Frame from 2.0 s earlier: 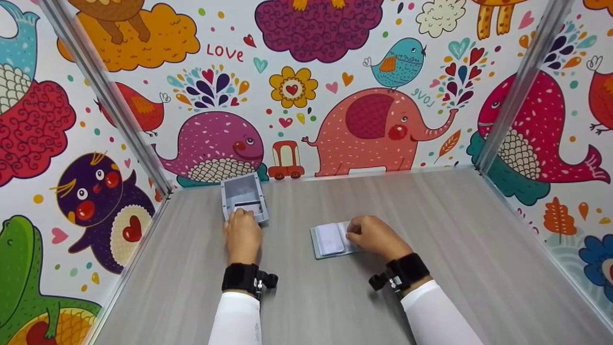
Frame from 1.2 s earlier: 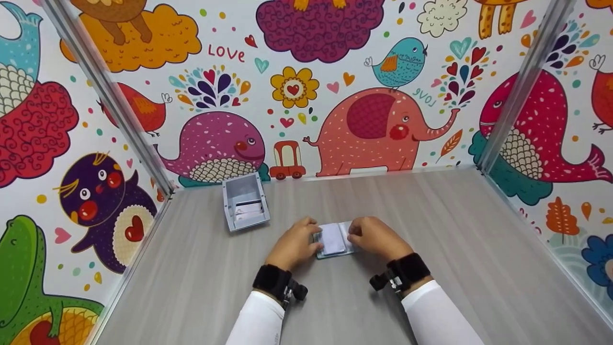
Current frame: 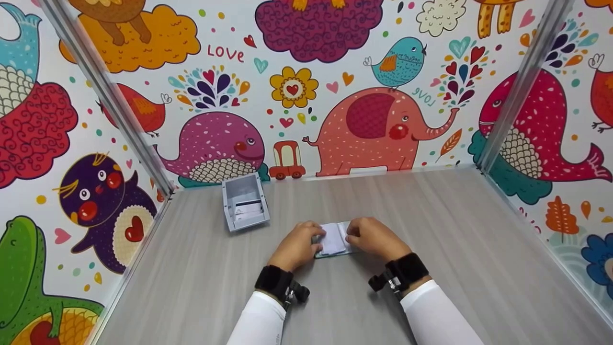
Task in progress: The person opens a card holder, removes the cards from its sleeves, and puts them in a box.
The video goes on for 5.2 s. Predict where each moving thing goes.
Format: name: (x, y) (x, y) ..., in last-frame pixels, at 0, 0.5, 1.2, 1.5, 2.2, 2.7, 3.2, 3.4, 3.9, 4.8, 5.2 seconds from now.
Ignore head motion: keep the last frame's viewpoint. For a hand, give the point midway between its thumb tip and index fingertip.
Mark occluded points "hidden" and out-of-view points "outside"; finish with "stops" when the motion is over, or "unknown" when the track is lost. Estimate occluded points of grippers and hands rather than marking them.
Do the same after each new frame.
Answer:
right hand: (347, 242) (347, 243) (343, 239) (339, 244) (354, 230) (361, 229) (360, 229) (348, 231) (342, 239) stops

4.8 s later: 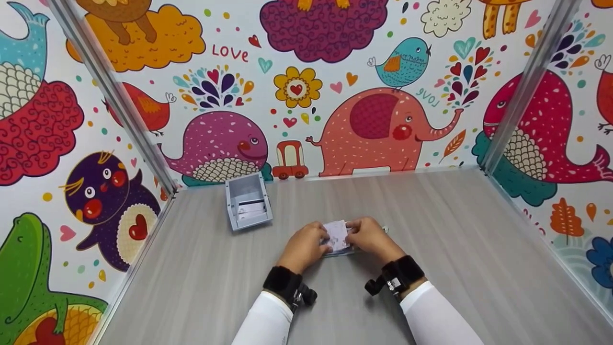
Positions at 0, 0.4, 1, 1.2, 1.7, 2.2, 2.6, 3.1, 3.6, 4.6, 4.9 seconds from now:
white printed card: (336, 236) (336, 235) (336, 235) (338, 234) (354, 226) (344, 217) (338, 215) (335, 217) (322, 210) (254, 207) (256, 207)
left hand: (331, 248) (331, 249) (330, 250) (330, 250) (330, 249) (327, 228) (326, 215) (330, 221) (317, 215) (246, 209) (250, 214)
right hand: (346, 238) (342, 237) (344, 237) (346, 237) (360, 232) (351, 225) (344, 223) (341, 225) (341, 228) (346, 233) (346, 234)

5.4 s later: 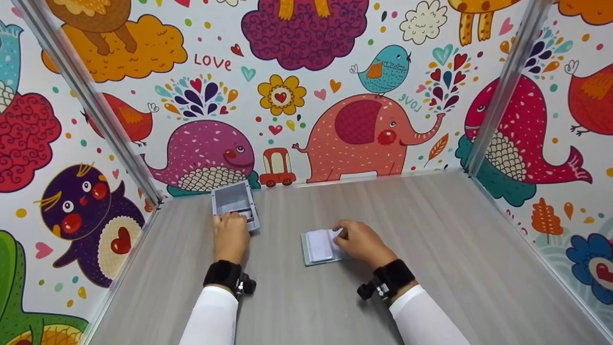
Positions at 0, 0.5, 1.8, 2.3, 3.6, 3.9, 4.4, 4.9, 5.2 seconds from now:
left hand: (242, 228) (251, 231) (302, 237) (310, 249) (312, 255) (313, 256) (320, 256) stops
right hand: (334, 241) (334, 241) (334, 242) (334, 242) (335, 242) (335, 242) (335, 242) (327, 251) (328, 254)

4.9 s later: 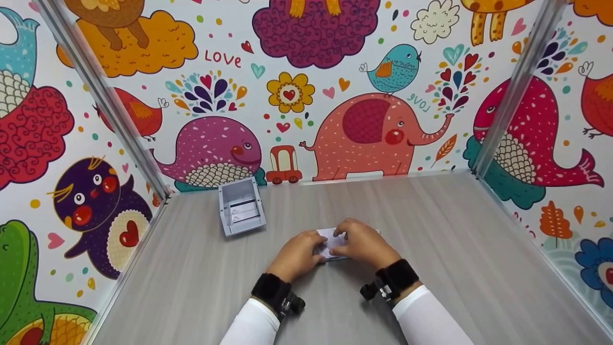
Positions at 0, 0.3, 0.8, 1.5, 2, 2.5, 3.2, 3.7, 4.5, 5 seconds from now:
white printed card: hidden hidden (328, 243) (328, 243) (328, 243) (329, 242) (330, 242) (331, 241) (342, 232) (340, 223)
right hand: (332, 249) (334, 251) (344, 238) (357, 242) (339, 243) (340, 244) (340, 242) (338, 242) (350, 236) (349, 229)

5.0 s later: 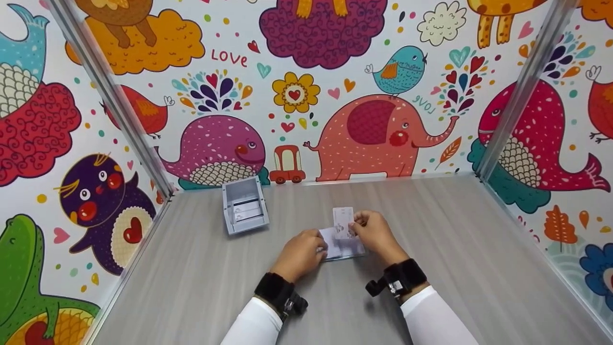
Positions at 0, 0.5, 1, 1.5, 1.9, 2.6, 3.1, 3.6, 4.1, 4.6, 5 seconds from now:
white printed card: (343, 223) (338, 221) (334, 222) (333, 223) (311, 212) (249, 208) (247, 211) (248, 216) stops
left hand: (326, 256) (321, 231) (325, 224) (326, 228) (305, 216) (247, 209) (244, 222) (250, 229) (255, 224) (297, 225) (325, 248)
right hand: (352, 230) (344, 228) (340, 229) (338, 230) (336, 232) (341, 237) (342, 239) (340, 241) (341, 242) stops

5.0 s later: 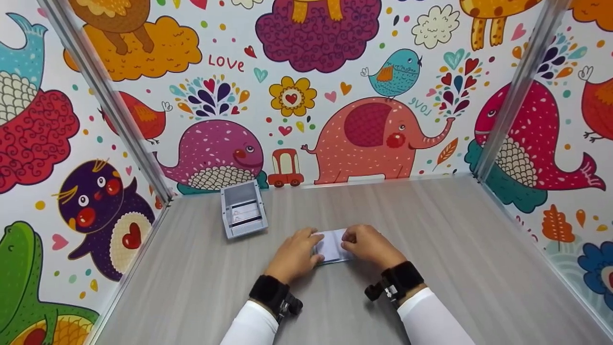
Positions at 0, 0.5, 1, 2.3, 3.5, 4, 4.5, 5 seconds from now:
left hand: (324, 251) (325, 257) (323, 256) (326, 258) (326, 264) (320, 255) (324, 259) (325, 259)
right hand: (342, 248) (342, 249) (342, 248) (341, 252) (359, 240) (340, 243) stops

